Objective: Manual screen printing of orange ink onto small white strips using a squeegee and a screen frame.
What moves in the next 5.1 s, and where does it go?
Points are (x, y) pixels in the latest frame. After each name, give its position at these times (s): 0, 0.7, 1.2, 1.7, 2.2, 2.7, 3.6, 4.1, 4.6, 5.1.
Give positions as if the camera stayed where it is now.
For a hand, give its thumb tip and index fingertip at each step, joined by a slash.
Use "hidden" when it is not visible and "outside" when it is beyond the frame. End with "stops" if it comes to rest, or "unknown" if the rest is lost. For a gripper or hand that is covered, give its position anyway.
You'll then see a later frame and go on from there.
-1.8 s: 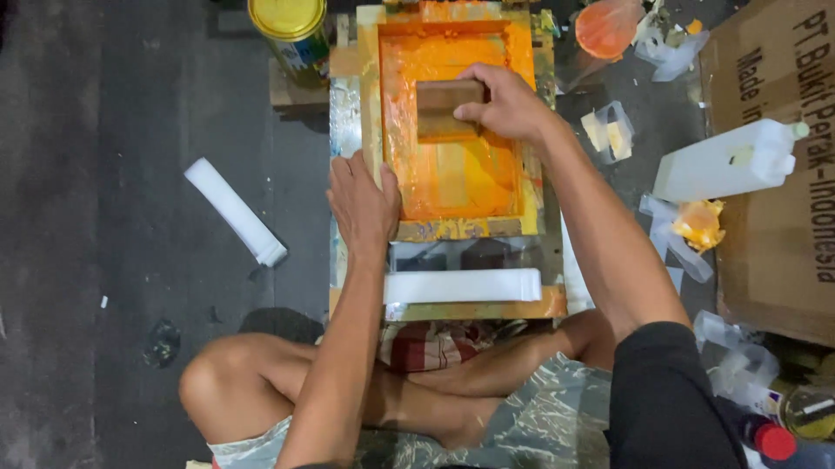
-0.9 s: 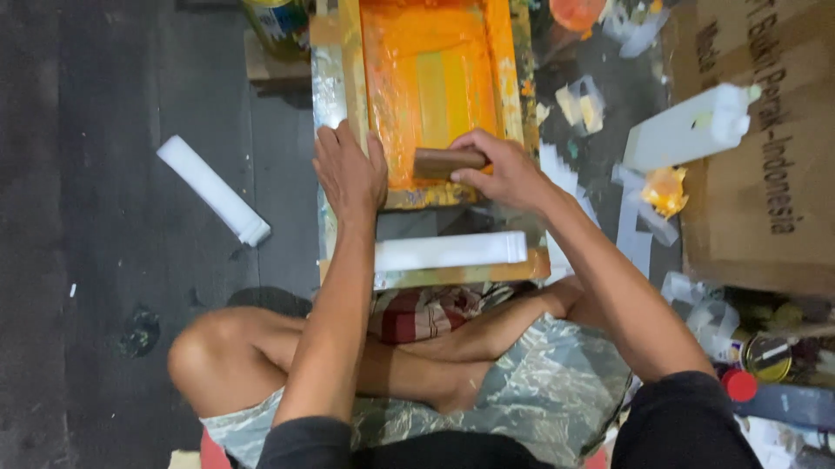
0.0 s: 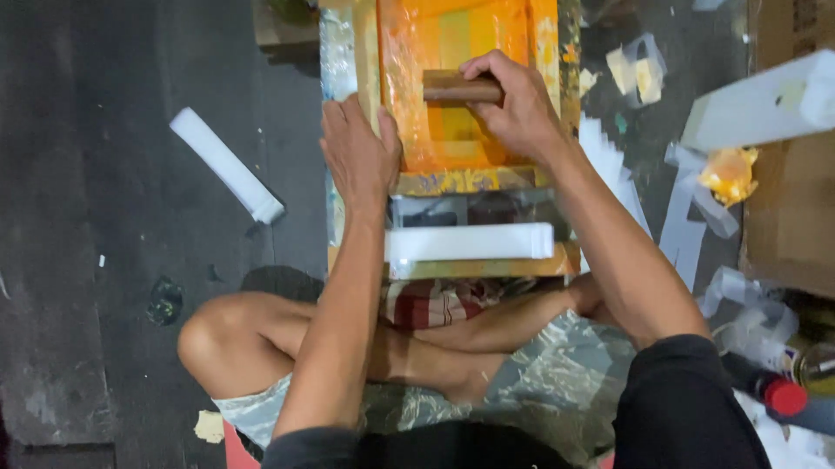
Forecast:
wooden squeegee: (462, 89) (462, 113) (466, 9) (471, 162) (464, 75) (465, 48) (468, 62) (467, 54) (473, 164) (458, 33)
wooden screen frame with orange ink: (459, 72) (454, 65) (462, 64) stops
right hand: (474, 101)/(470, 78) (472, 129)/(465, 92) (478, 23)/outside (487, 168)/(482, 151) (475, 93)/(468, 51) (483, 63)/(481, 36) (482, 74)/(477, 39) (486, 69)/(485, 44) (489, 180)/(487, 153) (478, 45)/(470, 7)

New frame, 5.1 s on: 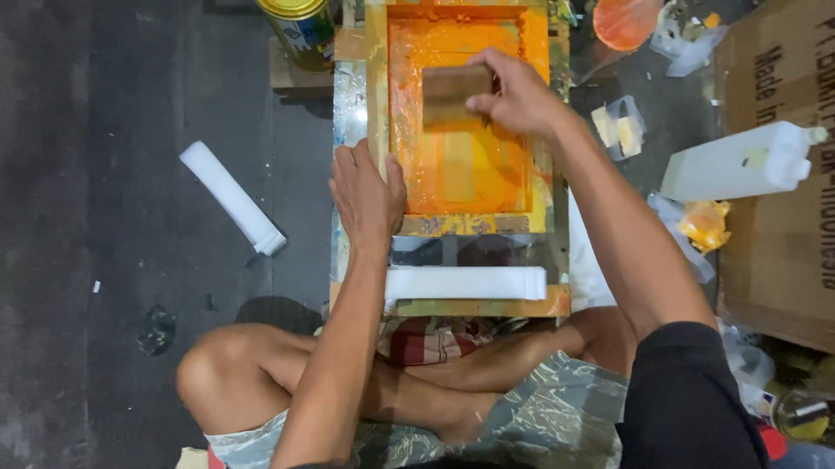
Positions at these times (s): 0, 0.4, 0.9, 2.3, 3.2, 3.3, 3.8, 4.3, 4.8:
wooden squeegee: (457, 94) (480, 133) (478, 314) (520, 256) (511, 249) (512, 305) (484, 203) (494, 98) (505, 353)
right hand: (474, 104)/(467, 73) (479, 137)/(477, 115) (480, 214)/(477, 184) (484, 194)/(481, 170) (491, 181)/(476, 174) (489, 208)/(478, 190) (483, 164)/(477, 143) (478, 100)/(474, 80) (488, 218)/(479, 199)

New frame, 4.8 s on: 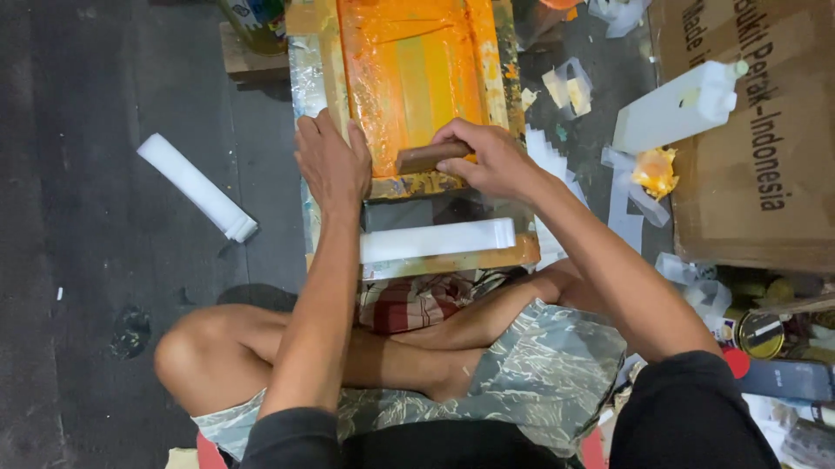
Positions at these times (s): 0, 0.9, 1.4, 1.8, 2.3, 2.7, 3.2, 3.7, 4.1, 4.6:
wooden squeegee: (433, 156) (424, 124) (477, 107) (492, 116) (487, 108) stops
wooden screen frame with orange ink: (415, 78) (415, 79) (413, 75) (415, 75) (411, 42) (425, 30) outside (420, 6) (415, 37) (409, 65)
translucent white strip: hidden hidden hidden hidden hidden (427, 152) (409, 125) (400, 121) (421, 189) (426, 155)
left hand: (353, 122)/(331, 117) (355, 120)/(333, 115) (353, 114)/(333, 110) (354, 114)/(333, 111) (375, 161)/(335, 129) (351, 129)/(320, 88) (333, 62)/(294, 27) (328, 52)/(287, 18) (347, 108)/(306, 67) (347, 175)/(324, 151)
right hand: (447, 166)/(437, 148) (447, 133)/(430, 119) (480, 134)/(496, 107) (495, 139)/(515, 109) (500, 173)/(517, 145) (461, 196)/(457, 182) (426, 187)/(420, 163) (418, 189)/(418, 177) (476, 194)/(475, 181) (441, 161)/(443, 143)

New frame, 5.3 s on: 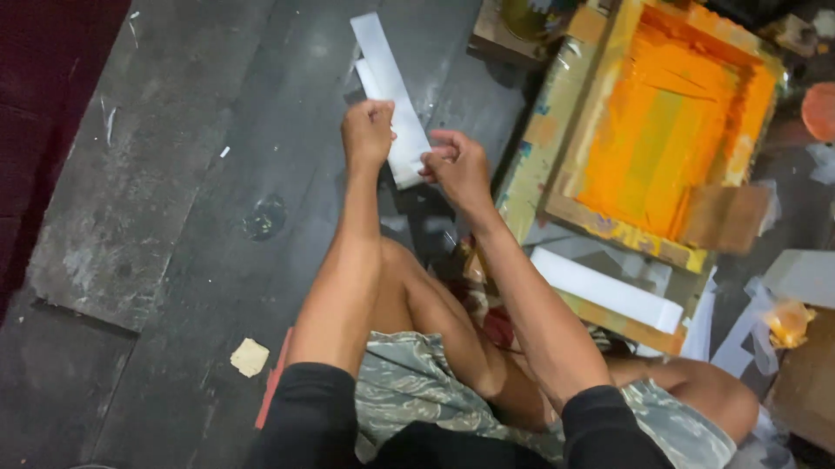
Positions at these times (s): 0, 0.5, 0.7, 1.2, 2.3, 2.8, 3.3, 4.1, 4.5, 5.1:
translucent white strip: (389, 94) (395, 116) (392, 115) (396, 110) (424, 129) stops
translucent white strip: hidden hidden hidden hidden hidden hidden hidden hidden (591, 257) (585, 238)
stack of white strips: (605, 289) (605, 289) (605, 289) (605, 289) (602, 268) (610, 264) (621, 274) (618, 285) (623, 289) (645, 304)
left hand: (389, 106)/(393, 115) (392, 123)/(381, 120) (388, 124)/(375, 120) (384, 114)/(375, 118) (562, 243)/(571, 216) (565, 245)/(561, 233) (566, 233)/(563, 231) (562, 226)/(556, 224) (564, 237)/(556, 233) (574, 216)/(567, 215)
right hand: (425, 157)/(434, 135) (421, 164)/(424, 152) (427, 162)/(429, 156) (433, 162)/(429, 158) (594, 253)/(598, 244) (599, 246)/(600, 245) (606, 248)/(603, 246) (608, 251)/(606, 251) (600, 250)/(598, 249) (601, 256)/(606, 247)

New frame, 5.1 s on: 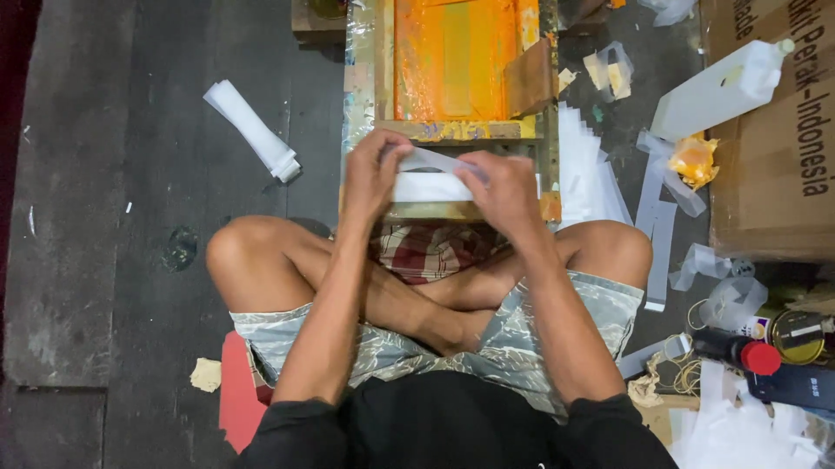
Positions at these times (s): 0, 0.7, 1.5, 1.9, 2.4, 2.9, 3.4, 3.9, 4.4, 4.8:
wooden screen frame with orange ink: (457, 50) (457, 50) outside outside outside outside (464, 36) (468, 65) stops
translucent white strip: (437, 162) (477, 168) (468, 107) (459, 101) (462, 97) (456, 99) hidden hidden hidden hidden
stack of white strips: (450, 188) (450, 188) (450, 188) (450, 188) (450, 188) (450, 188) (450, 188) (463, 200) (468, 210) (470, 209)
left hand: (414, 146)/(411, 148) (390, 147)/(366, 122) (385, 39)/(359, 9) (377, 37)/(355, 0) (374, 29)/outside (376, 31)/outside (385, 150)/(369, 124) (397, 169)/(380, 150) (435, 229)/(434, 192) (436, 224)/(434, 190)
right hand: (461, 172)/(460, 162) (559, 168)/(540, 156) (493, 167)/(501, 130) (479, 163)/(462, 144) (454, 163)/(451, 134) (453, 163)/(450, 134) (529, 209)/(529, 185) (506, 216)/(515, 181) (506, 231)/(503, 199) (508, 226)/(504, 192)

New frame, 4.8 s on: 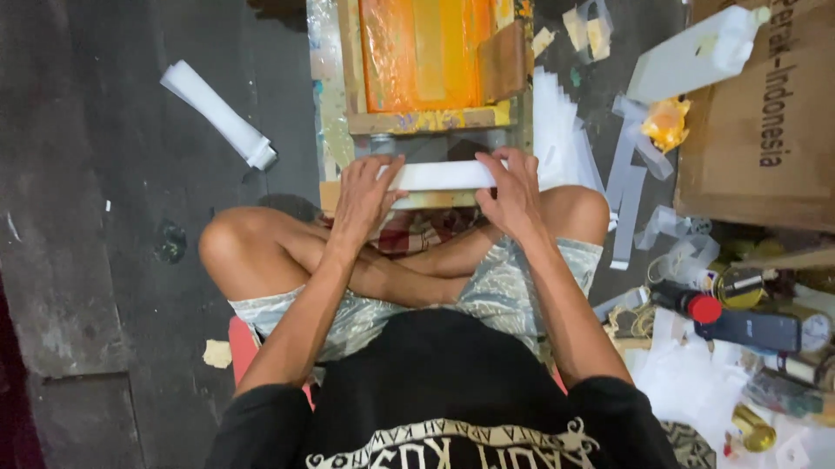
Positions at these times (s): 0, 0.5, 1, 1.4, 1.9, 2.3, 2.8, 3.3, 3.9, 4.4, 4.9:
wooden squeegee: (502, 63) (502, 63) outside outside (404, 81) outside outside (401, 63) outside (405, 54) (404, 36)
wooden screen frame with orange ink: (428, 46) (430, 10) outside outside (413, 20) outside (409, 6) (408, 7) outside outside outside
left hand: (408, 191)/(404, 157) (355, 68)/(330, 60) (363, 64)/(340, 45) (366, 71)/(344, 52) (362, 73)/(339, 58) (362, 68)/(341, 54) (361, 71)/(341, 57) (353, 65)/(338, 56) (359, 71)/(347, 33) (358, 64)/(334, 31) (360, 64)/(346, 36)
right hand: (480, 190)/(476, 155) (508, 80)/(545, 52) (459, 1)/outside (428, 31)/(414, 15) (441, 121)/(426, 105) (438, 36)/(432, 10) (445, 59)/(429, 38) (446, 109)/(430, 89) outside (450, 108)/(433, 79) (449, 88)/(439, 62)

